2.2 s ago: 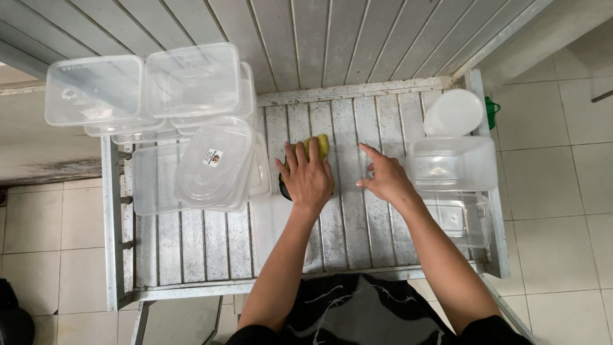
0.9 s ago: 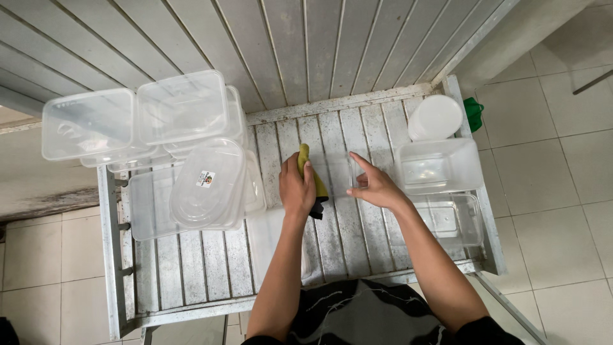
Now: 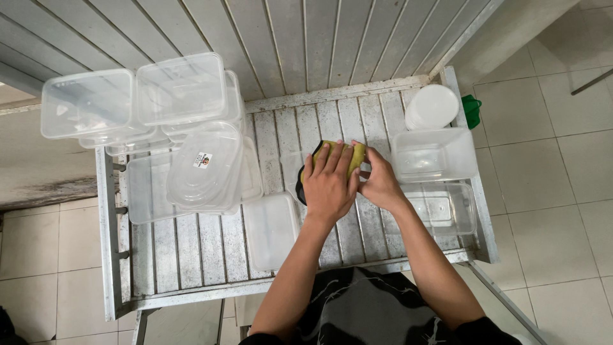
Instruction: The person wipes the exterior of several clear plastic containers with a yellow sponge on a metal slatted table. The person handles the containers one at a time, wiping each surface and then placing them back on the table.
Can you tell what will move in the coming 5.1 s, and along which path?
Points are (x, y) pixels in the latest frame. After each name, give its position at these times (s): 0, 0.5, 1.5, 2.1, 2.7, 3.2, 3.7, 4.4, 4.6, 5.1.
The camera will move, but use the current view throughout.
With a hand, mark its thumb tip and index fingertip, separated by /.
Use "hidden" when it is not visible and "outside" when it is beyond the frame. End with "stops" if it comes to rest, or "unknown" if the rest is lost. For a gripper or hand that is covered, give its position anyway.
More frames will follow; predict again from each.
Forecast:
yellow and black cleaning cloth: (332, 165) (306, 175) (299, 174) (310, 169) (306, 179) (310, 183) (319, 179) (318, 169) (312, 175) (302, 186)
clear rectangular plastic container: (328, 172) (332, 167) (327, 171) (335, 173) (330, 170) (334, 176) (339, 172) (338, 170) (338, 163) (331, 159)
left hand: (355, 170)/(349, 146) (299, 163)/(291, 147) (302, 166)/(295, 151) (327, 165)/(320, 148) (291, 164)/(290, 155) (300, 157)/(300, 157) (317, 162)/(307, 144) (334, 166)/(323, 139) (305, 160)/(293, 136) (287, 162)/(288, 166)
right hand: (350, 175)/(352, 140) (344, 177)/(349, 155) (342, 178)/(339, 159) (348, 183)/(354, 153) (351, 177)/(350, 154) (345, 189)/(341, 167) (344, 193)/(346, 144) (341, 188)/(346, 146) (345, 188)/(356, 140) (348, 180)/(370, 129)

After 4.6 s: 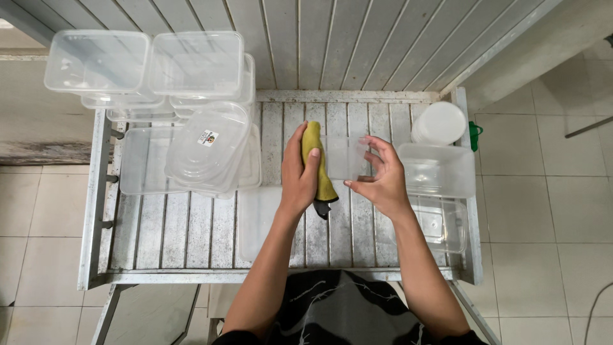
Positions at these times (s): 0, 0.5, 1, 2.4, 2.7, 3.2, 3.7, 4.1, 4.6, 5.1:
yellow and black cleaning cloth: (318, 167) (305, 177) (314, 177) (322, 171) (312, 175) (307, 162) (301, 180) (303, 174) (295, 182) (307, 187)
clear rectangular plastic container: (345, 158) (338, 154) (335, 172) (343, 164) (338, 162) (343, 160) (338, 167) (344, 162) (345, 166) (343, 169)
left hand: (314, 151)/(305, 126) (294, 150)/(294, 156) (318, 161)/(312, 148) (314, 154)/(312, 132) (300, 154)/(298, 131) (312, 154)/(304, 128) (300, 161)/(294, 156) (290, 154)/(289, 131) (275, 155)/(287, 146) (298, 171)/(286, 141)
right hand: (348, 184)/(366, 139) (352, 177)/(380, 131) (337, 193)/(339, 152) (346, 189)/(363, 143) (341, 188)/(362, 136) (350, 186)/(367, 141) (347, 171)/(361, 134) (377, 156)/(384, 136) (383, 163)/(384, 146) (380, 174)/(395, 156)

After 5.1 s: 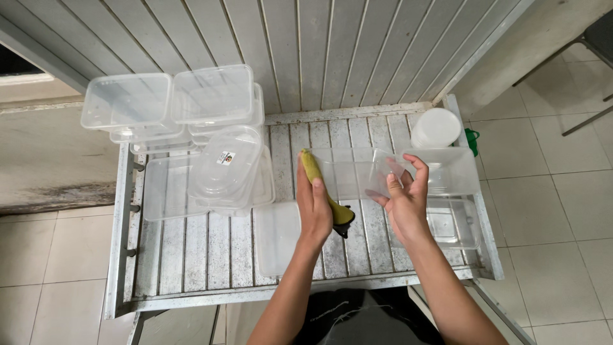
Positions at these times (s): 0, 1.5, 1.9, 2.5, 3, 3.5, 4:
yellow and black cleaning cloth: (326, 192) (416, 192) (418, 195) (419, 200) (404, 211) (405, 222) (403, 221)
clear rectangular plastic container: (356, 173) (443, 170) (442, 170) (439, 169) (437, 165) stops
left hand: (317, 176)/(302, 152) (422, 176)/(414, 162) (421, 179)/(415, 167) (421, 182)/(415, 171) (407, 200)/(399, 192) (416, 213)/(401, 212) (415, 208)/(400, 210)
right hand: (391, 175)/(403, 157) (481, 181)/(483, 163) (481, 179)/(483, 163) (478, 175)/(478, 160) (478, 212)/(490, 199) (475, 203)/(495, 171) (470, 199)/(481, 170)

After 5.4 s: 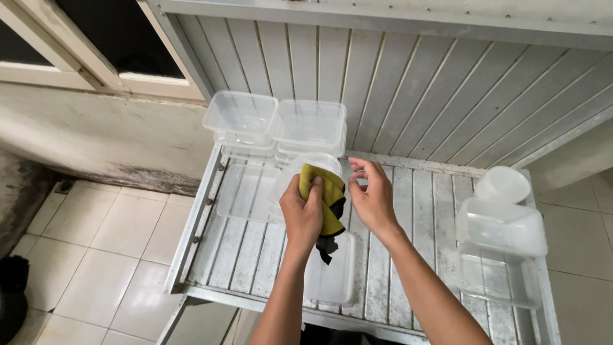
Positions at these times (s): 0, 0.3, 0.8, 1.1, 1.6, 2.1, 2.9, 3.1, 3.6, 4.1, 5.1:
yellow and black cleaning cloth: (324, 203) (297, 181) (298, 180) (309, 181) (386, 233) (365, 232) (356, 234) stops
clear rectangular plastic container: (309, 124) (309, 124) (313, 130) (359, 130) (419, 200) (399, 215) (400, 215) (400, 216) (403, 214) (402, 215) (410, 205)
left hand: (316, 177)/(317, 182) (284, 155)/(291, 156) (287, 153)/(293, 153) (300, 156)/(305, 155) (385, 210)/(381, 209) (367, 226)/(362, 214) (360, 222)/(353, 214) (359, 222)/(352, 213) (358, 222)/(353, 210) (360, 223)/(354, 212) (369, 221)/(358, 217)
right hand: (351, 180)/(350, 160) (337, 142)/(349, 132) (340, 141)/(346, 139) (388, 151)/(392, 148) (454, 220)/(454, 217) (433, 230)/(434, 228) (374, 228)/(376, 220) (371, 227)/(372, 223) (367, 228)/(373, 222) (368, 223)/(373, 222) (387, 202)/(394, 201)

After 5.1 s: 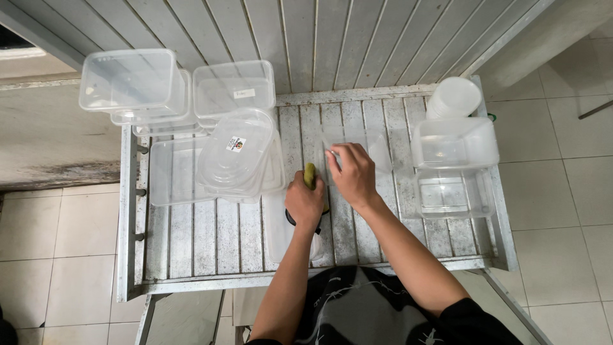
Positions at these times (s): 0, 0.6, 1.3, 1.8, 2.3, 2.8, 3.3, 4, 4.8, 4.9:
yellow and black cleaning cloth: (309, 190) (310, 188) (309, 170) (306, 173) (325, 152) (318, 155) (337, 154) (327, 151) (324, 146) (331, 146)
clear rectangular plastic container: (354, 149) (365, 137) (339, 143) (343, 155) (345, 150) (337, 152) (339, 156) (341, 152) (338, 147) (338, 148)
left hand: (318, 177)/(306, 175) (313, 173)/(311, 175) (310, 152)/(303, 151) (303, 154)/(301, 156) (334, 153)/(324, 141) (347, 163)/(327, 138) (362, 158)/(347, 131) (350, 154)/(333, 129) (346, 149)/(330, 125) (353, 151)/(338, 124)
right hand: (329, 154)/(335, 151) (360, 132)/(363, 130) (325, 178)/(325, 170) (377, 141)/(374, 141) (367, 146)/(370, 143) (359, 149)/(365, 138) (368, 150)/(366, 139) (362, 151)/(364, 141) (359, 149)/(359, 140) (357, 148)/(358, 143)

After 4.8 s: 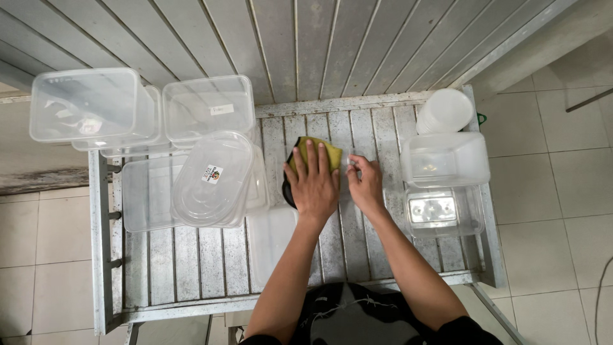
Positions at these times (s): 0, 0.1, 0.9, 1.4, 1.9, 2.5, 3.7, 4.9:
yellow and black cleaning cloth: (312, 167) (320, 167) (302, 168) (322, 165) (303, 169) (331, 167) (299, 169) (301, 177)
left hand: (336, 170)/(319, 144) (343, 172)/(327, 144) (323, 172)/(296, 147) (346, 170)/(327, 147) (323, 174)/(304, 147) (351, 177)/(350, 148) (320, 170)/(300, 146) (320, 178)/(297, 155)
right hand: (350, 168)/(350, 158) (348, 166)/(349, 161) (355, 160)/(359, 161) (354, 159)/(356, 148) (355, 159)/(356, 147) (359, 162)/(357, 154) (356, 159)/(356, 147) (358, 162)/(358, 147)

